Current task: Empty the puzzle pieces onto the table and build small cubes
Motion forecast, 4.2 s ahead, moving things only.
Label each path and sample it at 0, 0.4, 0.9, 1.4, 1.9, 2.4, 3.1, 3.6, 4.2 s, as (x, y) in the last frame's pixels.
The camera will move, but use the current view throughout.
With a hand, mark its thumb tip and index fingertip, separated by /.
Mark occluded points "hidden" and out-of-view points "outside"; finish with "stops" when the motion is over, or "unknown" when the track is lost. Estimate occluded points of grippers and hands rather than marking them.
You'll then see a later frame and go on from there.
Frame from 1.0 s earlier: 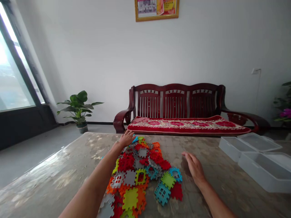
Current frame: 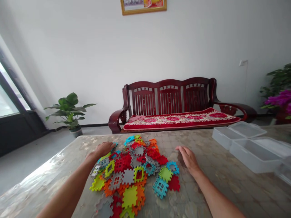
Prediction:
pile of colorful puzzle pieces: (134, 168) (132, 168) (127, 170) (115, 177) (113, 184) (111, 183) (100, 173) (102, 175) (104, 172)

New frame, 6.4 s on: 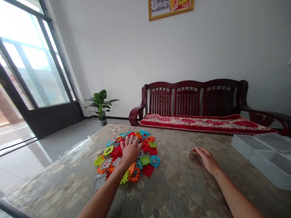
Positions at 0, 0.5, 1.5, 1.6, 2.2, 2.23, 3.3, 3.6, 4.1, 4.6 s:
pile of colorful puzzle pieces: (128, 156) (136, 156) (159, 152) stops
left hand: (141, 144)/(138, 138) (159, 156)/(157, 148) (174, 164)/(177, 159) (174, 164)/(177, 159) (174, 164)/(177, 159) (174, 164)/(177, 159) (179, 171)/(180, 162) (178, 170)/(178, 160) (176, 168)/(177, 159) (157, 145)/(154, 134)
right hand: (195, 148)/(192, 150) (195, 149)/(191, 152) (192, 163)/(189, 162) (192, 163)/(189, 161) (194, 164)/(190, 160) (194, 164)/(190, 160) (196, 165)/(190, 160) stops

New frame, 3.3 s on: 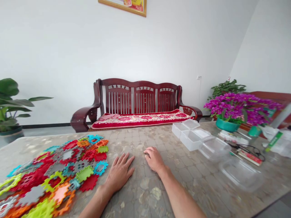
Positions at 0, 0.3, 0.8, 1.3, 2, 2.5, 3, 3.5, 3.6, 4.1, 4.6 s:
pile of colorful puzzle pieces: (58, 171) (58, 171) (58, 171) (58, 171) (26, 183) (19, 185) (55, 177) (64, 176) (64, 177) (67, 177) (75, 175)
left hand: (132, 168)/(134, 159) (131, 167)/(132, 157) (129, 166)/(131, 157) (108, 150)/(104, 138) (98, 156)/(92, 152) (117, 147)/(111, 144) (48, 159)/(37, 159) (42, 173)/(27, 175) (48, 172)/(34, 174) (83, 162)/(74, 163) (89, 155)/(85, 154)

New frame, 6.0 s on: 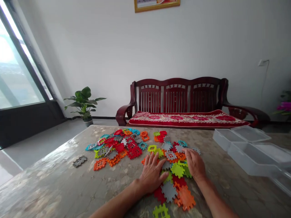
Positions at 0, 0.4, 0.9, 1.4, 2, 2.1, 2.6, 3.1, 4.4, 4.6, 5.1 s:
clear plastic box with hinged lid: (253, 159) (253, 159) (253, 159) (253, 159) (253, 159) (253, 159) (253, 159) (253, 159) (253, 159) (253, 159) (262, 158)
left hand: (167, 173)/(165, 160) (160, 136)/(159, 131) (172, 144)/(169, 137) (164, 163)/(164, 141) (171, 157)/(174, 145) (172, 156)/(175, 145) (162, 150)/(165, 143) outside/(175, 182) (158, 169)/(161, 165) (158, 169)/(161, 165) (158, 167)/(161, 163)
right hand: (186, 151)/(182, 150) (191, 150)/(191, 148) (192, 150)/(190, 149) (189, 147)/(190, 144) (177, 148)/(177, 145) (177, 146)/(177, 145) (178, 144)/(176, 142) (188, 192)/(183, 157) (205, 159)/(196, 158) (208, 158)/(199, 156) (215, 149)/(212, 144)

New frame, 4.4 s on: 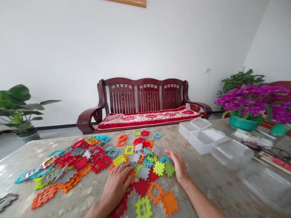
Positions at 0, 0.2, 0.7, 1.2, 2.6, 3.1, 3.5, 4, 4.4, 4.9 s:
pile of colorful puzzle pieces: (114, 166) (114, 165) (114, 165) (114, 165) (120, 163) (118, 163) (120, 162) (112, 162) stops
left hand: (130, 175)/(134, 169) (131, 174)/(134, 168) (130, 172)/(134, 166) (131, 172)/(134, 166) (128, 143)/(125, 138) (126, 145)/(127, 142) (133, 137)/(132, 134) (146, 140)/(148, 131) (143, 141)/(146, 133) (147, 136)/(146, 134)
right hand: (171, 152)/(165, 152) (174, 150)/(168, 150) (180, 141)/(178, 136) (184, 139)/(183, 134) (169, 143)/(164, 145) (167, 143)/(163, 146) stops

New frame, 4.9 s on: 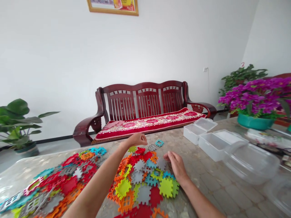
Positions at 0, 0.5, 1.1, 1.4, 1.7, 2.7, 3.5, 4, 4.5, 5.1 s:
pile of colorful puzzle pieces: (105, 179) (106, 179) (106, 192) (105, 192) (105, 191) (112, 180) (117, 180) (117, 179) (115, 182) (120, 184)
left hand: (146, 145)/(147, 143) (155, 150)/(157, 146) (148, 177)/(150, 166) outside/(167, 212) outside/(158, 204) (91, 185)/(99, 163) (79, 153)/(77, 148) (84, 154)/(83, 153) (98, 161)/(95, 161) (106, 146)/(105, 147)
right hand: (169, 151)/(165, 158) (169, 151)/(165, 158) (169, 152)/(166, 157) (167, 154)/(164, 155) (159, 164)/(158, 157) (165, 157)/(163, 157) (164, 158)/(163, 158) stops

